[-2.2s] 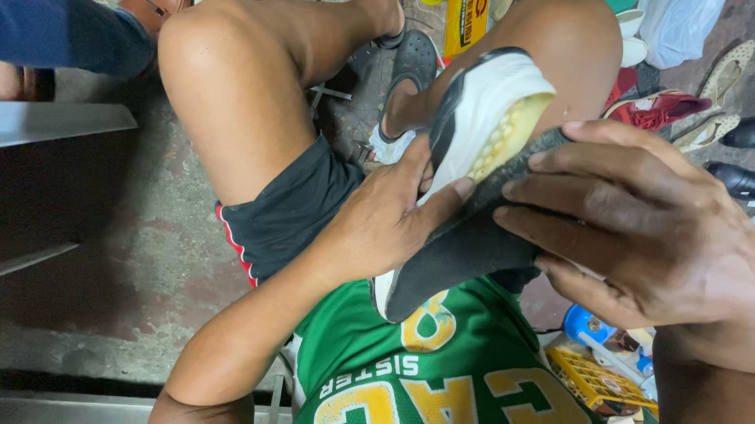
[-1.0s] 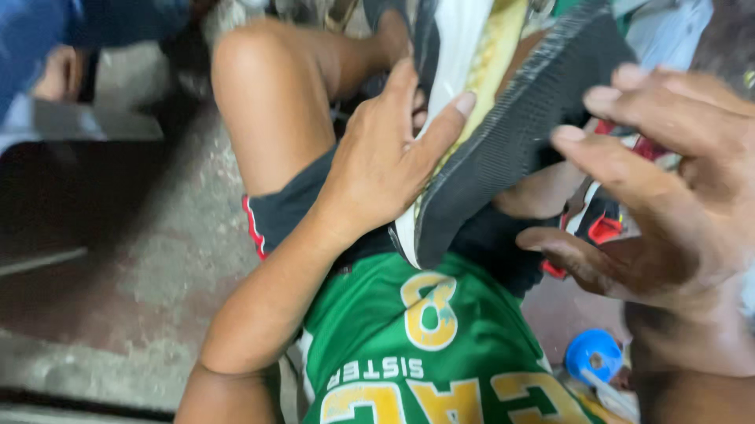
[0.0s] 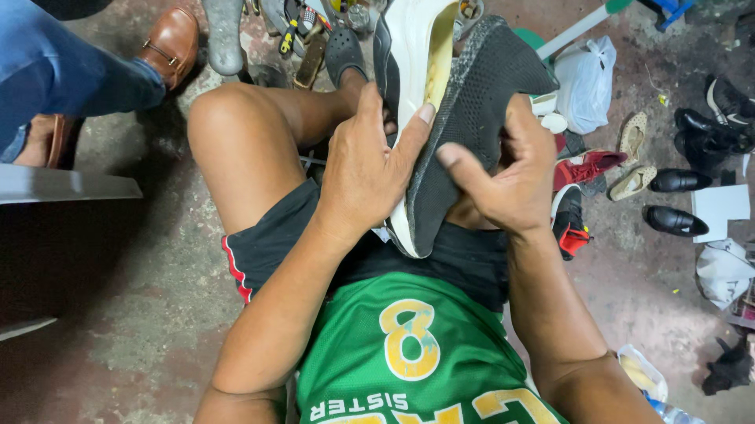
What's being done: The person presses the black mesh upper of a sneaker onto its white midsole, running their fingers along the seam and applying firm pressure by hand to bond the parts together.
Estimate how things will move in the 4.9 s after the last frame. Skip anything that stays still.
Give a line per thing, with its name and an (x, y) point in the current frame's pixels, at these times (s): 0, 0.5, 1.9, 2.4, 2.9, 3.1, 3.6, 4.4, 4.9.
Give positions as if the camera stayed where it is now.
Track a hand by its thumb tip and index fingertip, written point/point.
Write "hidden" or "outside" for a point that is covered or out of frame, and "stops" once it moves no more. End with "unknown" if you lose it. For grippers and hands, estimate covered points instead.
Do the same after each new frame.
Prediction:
black mesh sneaker with white sole: (446, 118) (445, 113) (442, 122) (505, 146) (492, 166) (481, 169) (472, 226) (390, 227) (398, 230)
left hand: (429, 112)/(393, 107) (437, 111)/(400, 97) (418, 123)/(386, 107) (482, 159)/(442, 91) (484, 162)/(448, 143) (477, 163)/(435, 164) (477, 212)/(460, 176) (336, 203)/(297, 153) (367, 217)/(318, 154)
right hand: (452, 151)/(469, 111) (437, 152)/(434, 138) (449, 173)/(453, 169) (574, 219)/(584, 204) (481, 241)/(439, 213) (500, 253)/(447, 222) (535, 234)/(504, 133) (459, 258)/(449, 198) (381, 215)/(365, 164)

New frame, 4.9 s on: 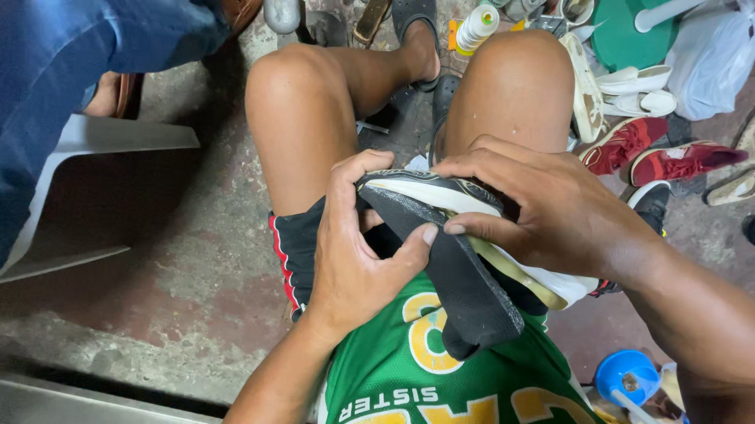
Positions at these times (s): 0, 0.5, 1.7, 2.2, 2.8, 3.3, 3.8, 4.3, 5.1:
black mesh sneaker with white sole: (466, 253) (457, 252) (460, 262) (459, 255) (467, 238) (475, 201) (468, 203) (463, 213) (446, 209)
left hand: (431, 232)/(384, 156) (431, 229)/(379, 160) (419, 216)/(386, 169) (421, 209)/(387, 174) (405, 222)/(349, 148) (452, 303)/(419, 276) (446, 290)/(409, 299) (460, 288)/(447, 232) (438, 274)/(439, 242)
right hand: (448, 233)/(437, 172) (452, 210)/(439, 165) (465, 221)/(437, 172) (466, 227)/(437, 170) (466, 200)/(445, 139) (487, 147)/(488, 86) (483, 142)/(481, 94) (472, 144)/(467, 102) (461, 143)/(447, 113)

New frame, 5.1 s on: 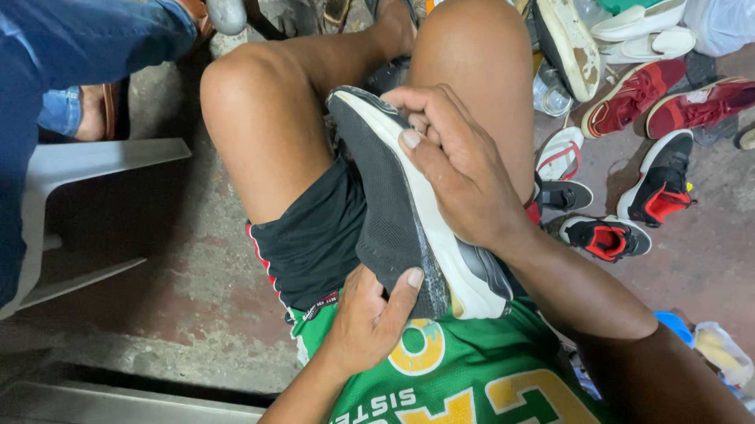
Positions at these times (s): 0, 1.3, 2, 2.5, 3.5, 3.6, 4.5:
black mesh sneaker with white sole: (410, 206) (365, 172) (362, 167) (357, 158) (360, 165) (362, 163) (398, 149)
left hand: (413, 272)/(415, 238) (409, 248)/(400, 223) (380, 236)/(367, 198) (389, 236)/(361, 172) (408, 238)/(367, 178) (405, 230)/(365, 176) (457, 234)/(408, 152)
right hand: (409, 138)/(391, 107) (419, 210)/(410, 153) (445, 235)/(426, 161) (438, 231)/(424, 152) (437, 238)/(431, 153) (444, 227)/(439, 150) (481, 229)/(484, 137)

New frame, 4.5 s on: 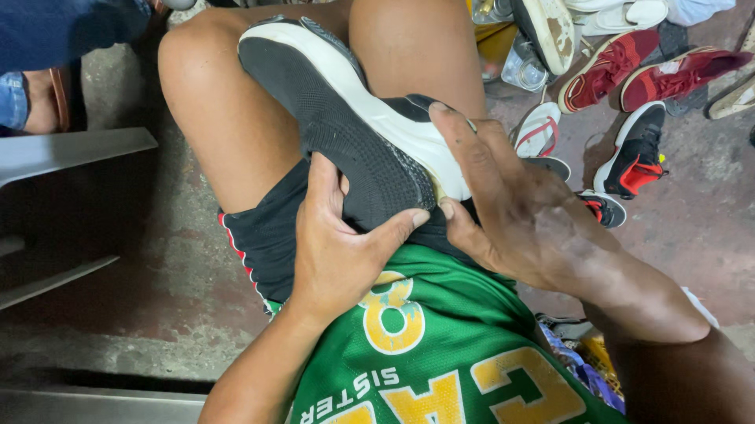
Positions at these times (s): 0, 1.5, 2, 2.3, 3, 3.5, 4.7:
black mesh sneaker with white sole: (360, 127) (368, 121) (382, 116) (428, 161) (362, 146) (359, 145) (371, 155)
left hand: (426, 215)/(371, 131) (414, 166)/(407, 137) (442, 205)/(405, 150) (452, 276)/(436, 159) (369, 179)/(356, 137) (357, 166)/(343, 155) (376, 184)/(365, 124)
right hand: (452, 209)/(449, 111) (443, 235)/(454, 135) (430, 228)/(479, 107) (473, 219)/(490, 70) (394, 176)/(419, 62) (377, 194)/(408, 83) (391, 192)/(405, 96)

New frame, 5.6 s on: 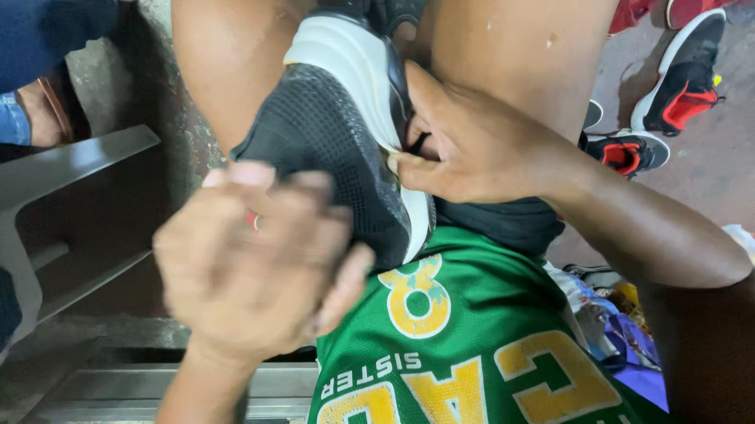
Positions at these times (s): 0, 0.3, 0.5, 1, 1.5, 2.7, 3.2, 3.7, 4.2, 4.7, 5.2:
black mesh sneaker with white sole: (360, 135) (354, 129) (360, 137) (359, 119) (356, 123) (381, 117) (372, 124) (378, 113) (379, 90) (370, 101) (358, 110)
left hand: (362, 232)/(325, 202) (400, 250)/(388, 180) (397, 246)/(385, 192) (393, 219)/(383, 182) (387, 212)/(371, 192) (409, 196)/(372, 117) (416, 217)/(322, 153) (369, 220)/(303, 166) (395, 207)/(358, 180) (315, 132)/(295, 113) (369, 153)/(364, 141)
right hand: (396, 165)/(382, 72) (395, 164)/(396, 94) (397, 165)/(391, 102) (398, 154)/(395, 95) (397, 218)/(392, 140) (423, 185)/(416, 115) (425, 165)/(411, 107) (422, 135)/(427, 72) (428, 133)/(430, 54) (441, 176)/(442, 92) (392, 172)/(420, 98)

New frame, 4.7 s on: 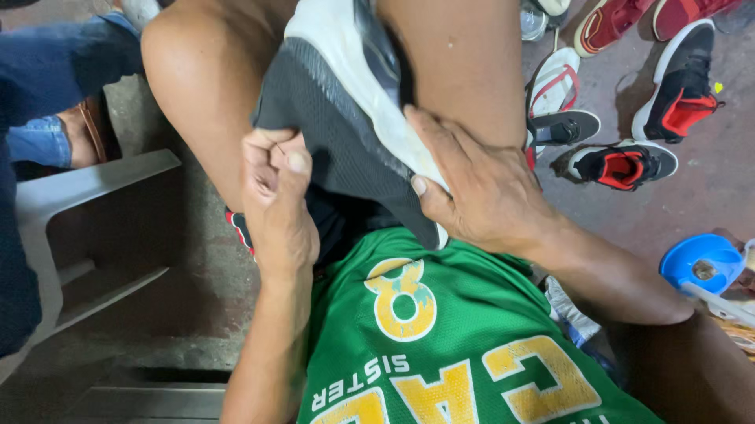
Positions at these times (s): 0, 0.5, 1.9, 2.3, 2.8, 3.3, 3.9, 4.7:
black mesh sneaker with white sole: (354, 118) (344, 126) (352, 144) (345, 151) (349, 136) (348, 139) (339, 136) (347, 153)
left hand: (303, 145)/(289, 130) (354, 164)/(350, 154) (307, 133)/(324, 90) (281, 173)/(306, 121) (319, 134)/(317, 102) (293, 180)/(298, 96) (370, 190)/(354, 183) (298, 165)/(285, 102)
right hand: (422, 186)/(420, 109) (375, 181)/(401, 115) (397, 151)/(402, 143) (396, 142)/(401, 141) (389, 149)/(395, 143) (385, 156)/(398, 144) (392, 144)/(398, 139) (401, 154)/(404, 149)

